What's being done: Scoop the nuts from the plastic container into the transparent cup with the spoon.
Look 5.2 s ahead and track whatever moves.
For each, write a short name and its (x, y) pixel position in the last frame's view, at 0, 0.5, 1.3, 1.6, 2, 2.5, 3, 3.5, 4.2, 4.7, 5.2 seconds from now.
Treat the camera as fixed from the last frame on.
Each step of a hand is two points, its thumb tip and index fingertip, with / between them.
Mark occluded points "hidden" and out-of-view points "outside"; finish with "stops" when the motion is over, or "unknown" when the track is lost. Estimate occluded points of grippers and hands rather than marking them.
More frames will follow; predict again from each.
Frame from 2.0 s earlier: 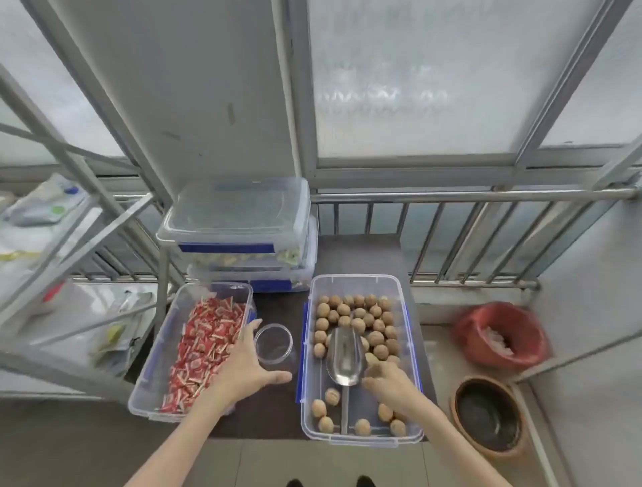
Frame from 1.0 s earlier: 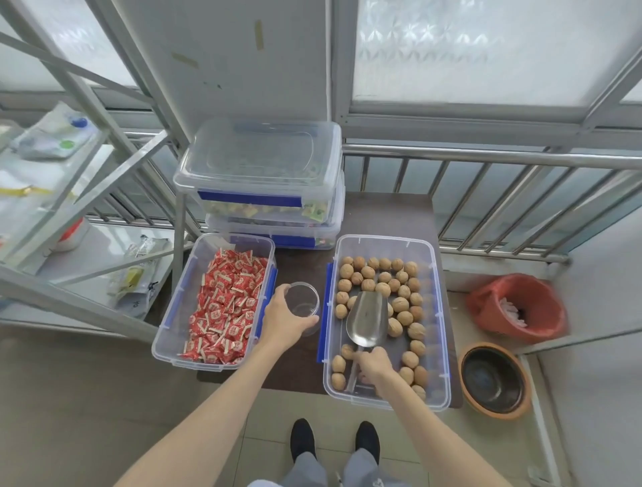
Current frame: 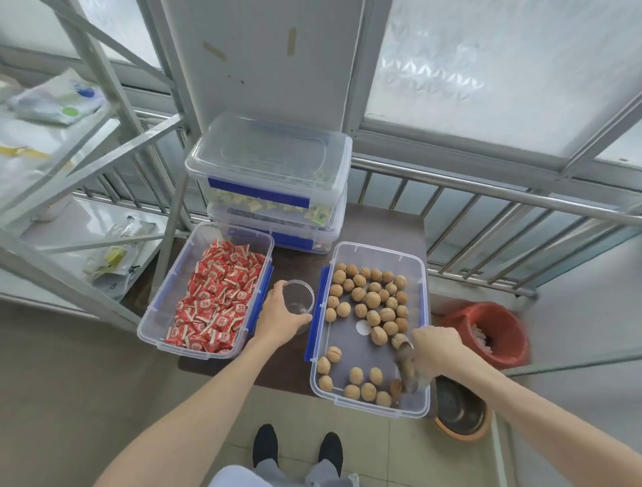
transparent plastic cup: (298, 302) (296, 302) (296, 301) (307, 295) (315, 288) (316, 292) (312, 295) (305, 302) stops
metal scoop: (406, 365) (351, 374) (354, 315) (367, 313) (376, 309) (384, 300) (406, 342) (389, 338) (367, 293) (367, 310) (367, 318)
left hand: (311, 316)/(285, 281) (309, 316)/(286, 279) (315, 323)/(289, 283) (319, 317)/(305, 277) (338, 307)/(335, 268) (338, 316)/(343, 273) (333, 317)/(322, 272) (323, 325)/(303, 288) (324, 324)/(303, 287) (322, 325)/(301, 287) (329, 323)/(319, 284)
right hand: (416, 355)/(419, 345) (376, 391)/(381, 408) (357, 347)/(352, 352) (378, 351)/(375, 356) (407, 333)/(399, 343) (408, 305)/(433, 317) (427, 359)/(442, 383) (396, 357)/(398, 374) (375, 316)/(367, 317) (377, 347)/(369, 339) (389, 353)/(381, 359)

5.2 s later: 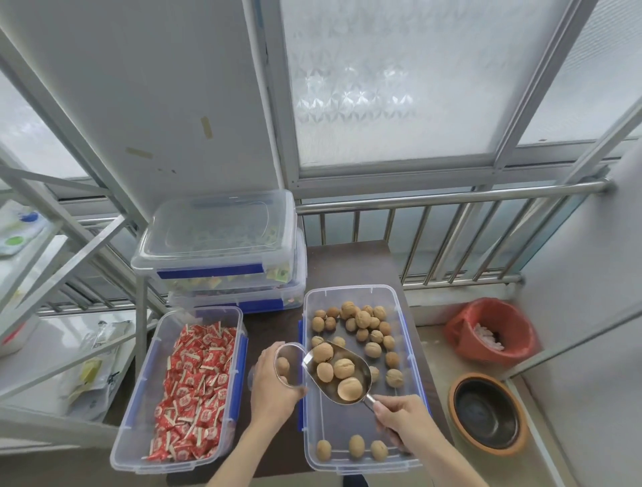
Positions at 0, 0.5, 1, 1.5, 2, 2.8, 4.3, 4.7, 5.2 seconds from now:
transparent plastic cup: (281, 369) (281, 367) (287, 370) (288, 370) (289, 371) (287, 371) (293, 359) (290, 361) (288, 363)
metal scoop: (341, 376) (333, 378) (343, 372) (373, 366) (401, 422) (345, 375) (316, 355) (348, 355) (384, 371)
left hand: (312, 387)/(291, 347) (312, 377)/(298, 338) (320, 388)/(306, 348) (317, 389)/(285, 354) (318, 393)/(285, 354) (314, 392)/(281, 354) (321, 377)/(297, 336) (317, 380)/(283, 342) (314, 380)/(280, 346)
right hand: (376, 405)/(366, 418) (365, 385)/(378, 412) (363, 373)/(384, 395) (410, 379)/(425, 411) (418, 413)/(430, 411) (361, 393)/(363, 408) (341, 347)/(363, 359) (376, 357)/(397, 382) (396, 385)/(398, 410)

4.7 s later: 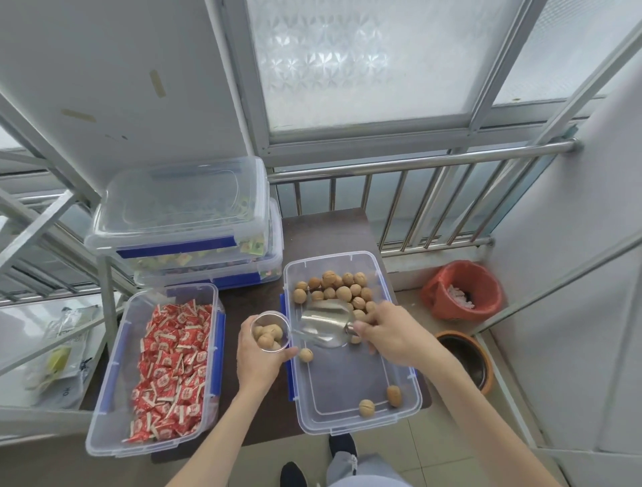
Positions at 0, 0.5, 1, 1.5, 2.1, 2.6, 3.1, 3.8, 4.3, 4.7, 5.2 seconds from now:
transparent plastic cup: (270, 333) (268, 336) (268, 336) (269, 336) (268, 339) (260, 337) (257, 336) (261, 347) (264, 346) (263, 345) (264, 336)
metal scoop: (328, 323) (365, 336) (345, 324) (346, 324) (298, 331) (321, 329) (357, 343) (327, 354) (316, 318) (319, 313) (321, 312)
left hand: (298, 350)/(262, 315) (295, 351)/(259, 320) (295, 350)/(258, 319) (294, 351)/(260, 320) (301, 351)/(268, 318) (290, 351)/(256, 322) (284, 348)/(247, 323) (291, 360)/(254, 332) (294, 358)/(257, 328) (292, 357)/(254, 326) (292, 349)/(255, 318)
right hand: (356, 324)/(378, 346) (377, 348)/(379, 371) (362, 347)/(351, 355) (370, 352)/(361, 348) (316, 326)/(332, 341) (346, 327)/(375, 348) (384, 350)/(393, 379) (349, 357)/(355, 375) (328, 342)/(328, 337) (330, 344)/(331, 338) (343, 343)/(338, 333)

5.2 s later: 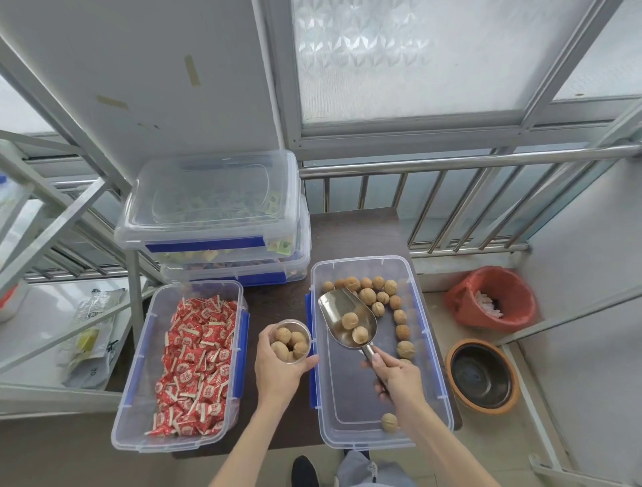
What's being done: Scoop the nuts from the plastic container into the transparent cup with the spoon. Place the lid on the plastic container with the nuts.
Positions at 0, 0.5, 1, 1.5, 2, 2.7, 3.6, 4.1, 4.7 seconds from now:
metal scoop: (350, 322) (325, 333) (351, 336) (367, 339) (353, 349) stops
clear plastic container lid: (211, 196) (211, 196) (211, 196) (211, 196) (211, 196) (223, 194) (379, 347) stops
left hand: (318, 360)/(281, 323) (320, 350)/(292, 319) (314, 359)/(279, 323) (314, 359)/(271, 325) (206, 290)/(182, 280) (164, 226)/(139, 231) (439, 429)/(424, 433) (321, 388)/(301, 368) (337, 385)/(312, 362)
right hand: (373, 358)/(368, 346) (352, 327)/(363, 336) (386, 332)/(404, 358) (379, 372)/(379, 384) (326, 275)/(325, 270) (297, 203)/(312, 192) (392, 262)/(376, 253) (415, 327)/(431, 320) (423, 326)/(432, 314)

